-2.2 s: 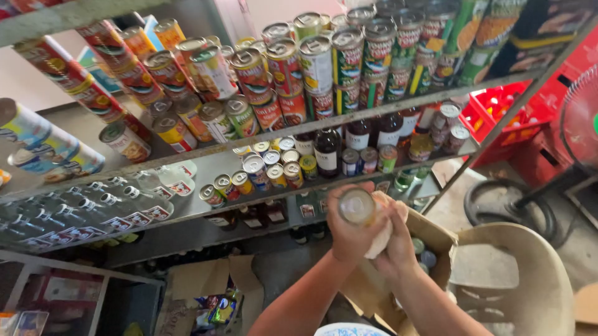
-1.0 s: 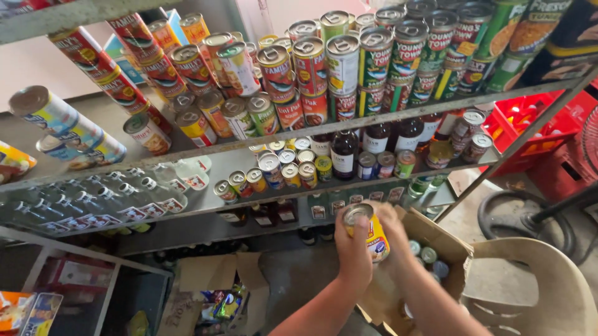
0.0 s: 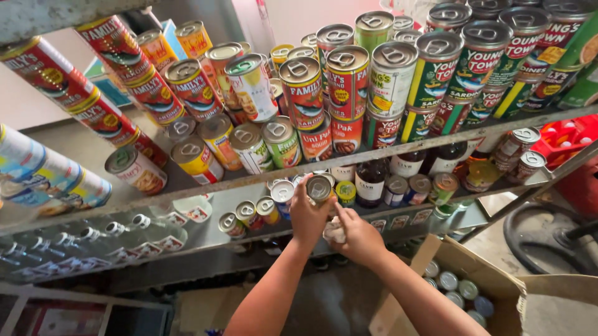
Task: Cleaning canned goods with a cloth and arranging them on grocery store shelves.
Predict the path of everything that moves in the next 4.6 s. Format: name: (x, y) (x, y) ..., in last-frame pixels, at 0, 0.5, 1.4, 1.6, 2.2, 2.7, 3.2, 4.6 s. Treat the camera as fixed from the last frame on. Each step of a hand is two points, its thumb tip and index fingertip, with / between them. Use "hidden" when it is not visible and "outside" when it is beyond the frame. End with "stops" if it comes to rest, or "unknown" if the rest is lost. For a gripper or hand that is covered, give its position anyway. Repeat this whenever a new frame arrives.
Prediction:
beige wiping cloth: (335, 231) (328, 216) (326, 213) (329, 212) (400, 291) (462, 326) (476, 305) (528, 276)
small yellow-label can: (320, 189) (318, 169) (317, 164) stops
green Young's Town sardine can: (460, 328) (460, 328) (460, 328) (460, 328) (460, 328) (447, 323) (439, 320) (493, 318)
left hand: (334, 198)/(310, 174) (330, 175)/(315, 171) (330, 170)/(310, 165) (331, 172)/(308, 163) (396, 274)/(396, 269) (429, 318)/(425, 306) (442, 335)/(433, 309) (504, 328)/(476, 291)
right hand: (331, 245)/(335, 201) (321, 225)/(331, 179) (318, 217)/(323, 175) (321, 217)/(320, 184) (403, 276)/(395, 269) (474, 308)/(464, 303) (484, 289)/(476, 286) (522, 261)/(519, 248)

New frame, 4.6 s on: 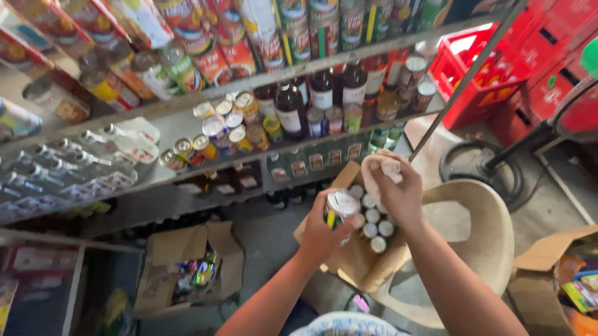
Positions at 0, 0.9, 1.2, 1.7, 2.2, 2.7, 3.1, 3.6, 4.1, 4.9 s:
beige wiping cloth: (379, 177) (344, 208) (335, 220) (361, 227) (353, 204) (282, 185) (266, 156) (264, 146) (263, 145) (303, 170)
green Young's Town sardine can: (341, 209) (332, 214) (326, 216) (337, 208) (327, 216) (259, 146) (259, 117) (260, 106) (259, 104) (261, 111)
left hand: (357, 220)/(344, 196) (346, 219)/(339, 191) (328, 199)/(328, 197) (359, 217)/(343, 193) (350, 221)/(324, 199) (269, 146)/(250, 136) (268, 120)/(246, 104) (266, 111)/(246, 94) (262, 108)/(250, 99) (269, 124)/(247, 106)
right hand: (374, 166)/(375, 156) (343, 216)/(335, 195) (328, 227)/(324, 205) (369, 201)/(340, 197) (343, 201)/(334, 203) (285, 200)/(279, 171) (261, 166)/(262, 133) (263, 158)/(263, 125) (262, 159)/(262, 126) (296, 178)/(299, 161)

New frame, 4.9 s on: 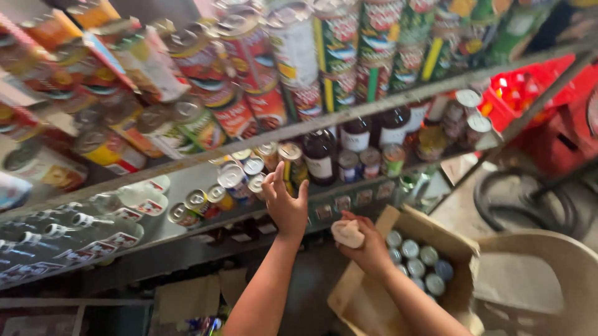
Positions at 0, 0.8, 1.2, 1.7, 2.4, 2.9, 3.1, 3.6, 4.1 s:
beige wiping cloth: (348, 233) (449, 309) (448, 306) (448, 287) (460, 321) (456, 310) (455, 334) (443, 300) (456, 319)
light green label can: hidden (423, 294) (422, 296) (425, 292) (398, 282) (429, 327) outside outside outside
left hand: (306, 181)/(280, 163) (422, 318)/(424, 295) (425, 306)/(426, 296) (443, 307)/(419, 274) (409, 284)/(392, 268) outside/(436, 305) outside/(429, 305) outside/(427, 308) outside/(424, 304)
right hand: (339, 244)/(342, 222) (441, 299)/(440, 294) (437, 300)/(442, 294) (437, 282)/(440, 276) (439, 325)/(448, 324) (457, 329)/(447, 295) outside/(443, 313) (445, 309)/(442, 281) (455, 285)/(427, 278)

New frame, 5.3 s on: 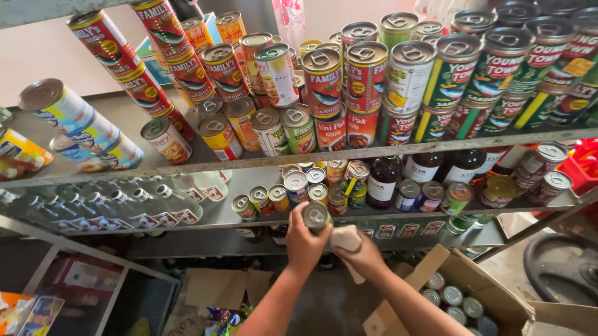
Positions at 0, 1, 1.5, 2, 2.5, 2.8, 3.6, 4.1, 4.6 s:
beige wiping cloth: (347, 245) (315, 209) (310, 210) (399, 285) outside outside (485, 296) (523, 319) (587, 331)
light green label can: (316, 217) (309, 165) (306, 164) (322, 164) stops
small yellow-label can: (437, 296) (437, 296) (437, 296) (437, 296) (437, 296) (435, 297) (469, 296) (479, 301) outside
left hand: (331, 224)/(307, 204) (320, 169)/(299, 167) (319, 170)/(298, 165) (386, 279)/(384, 270) (435, 321)/(431, 309) (429, 314)/(435, 288) (477, 307)/(465, 282) (470, 282)/(470, 276) outside
right hand: (335, 249)/(340, 234) (303, 216)/(316, 179) (299, 218)/(310, 179) (397, 274)/(386, 270) (469, 335)/(461, 331) (468, 330)/(460, 323) (480, 285)/(473, 281) (521, 316)/(512, 304) (578, 314)/(562, 301)

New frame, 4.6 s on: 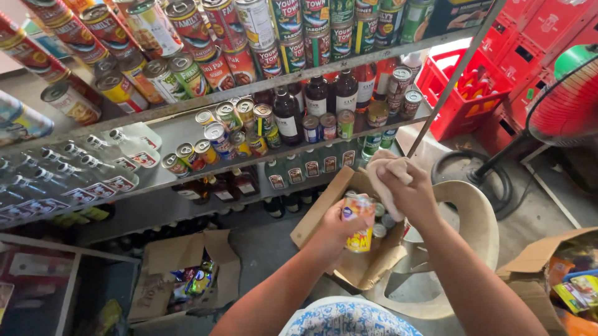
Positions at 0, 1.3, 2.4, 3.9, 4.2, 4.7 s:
beige wiping cloth: (389, 182) (361, 207) (248, 173) (256, 174) (315, 213) (373, 243)
small yellow-label can: (358, 224) (348, 220) (228, 140) (232, 126) stops
left hand: (367, 216)/(366, 205) (361, 240)/(347, 211) (235, 144)/(219, 133) (240, 146)/(223, 135) (307, 204)/(309, 201) (362, 236)/(356, 221)
right hand: (381, 171)/(377, 168) (351, 207)/(352, 197) (240, 177)/(243, 152) (247, 171)/(249, 158) (315, 203)/(319, 197) (381, 230)/(377, 230)

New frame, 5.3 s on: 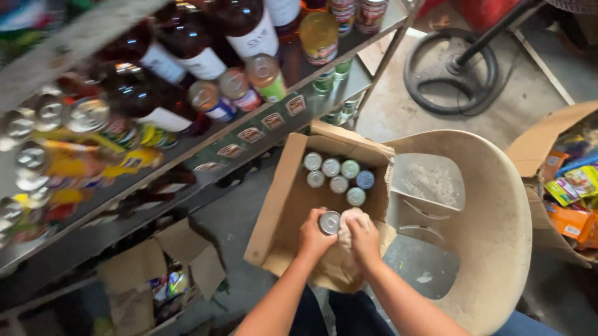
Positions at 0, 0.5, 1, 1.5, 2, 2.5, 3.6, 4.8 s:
beige wiping cloth: (351, 227) (320, 220) outside outside outside outside (189, 227) outside
green Young's Town sardine can: (329, 223) (296, 269) (214, 315) outside outside outside hidden hidden
left hand: (339, 231)/(323, 211) (306, 279)/(299, 253) outside/(190, 310) outside outside outside unknown
right hand: (351, 218)/(348, 215) (317, 216)/(310, 218) outside outside outside outside (157, 258)/(104, 65) unknown

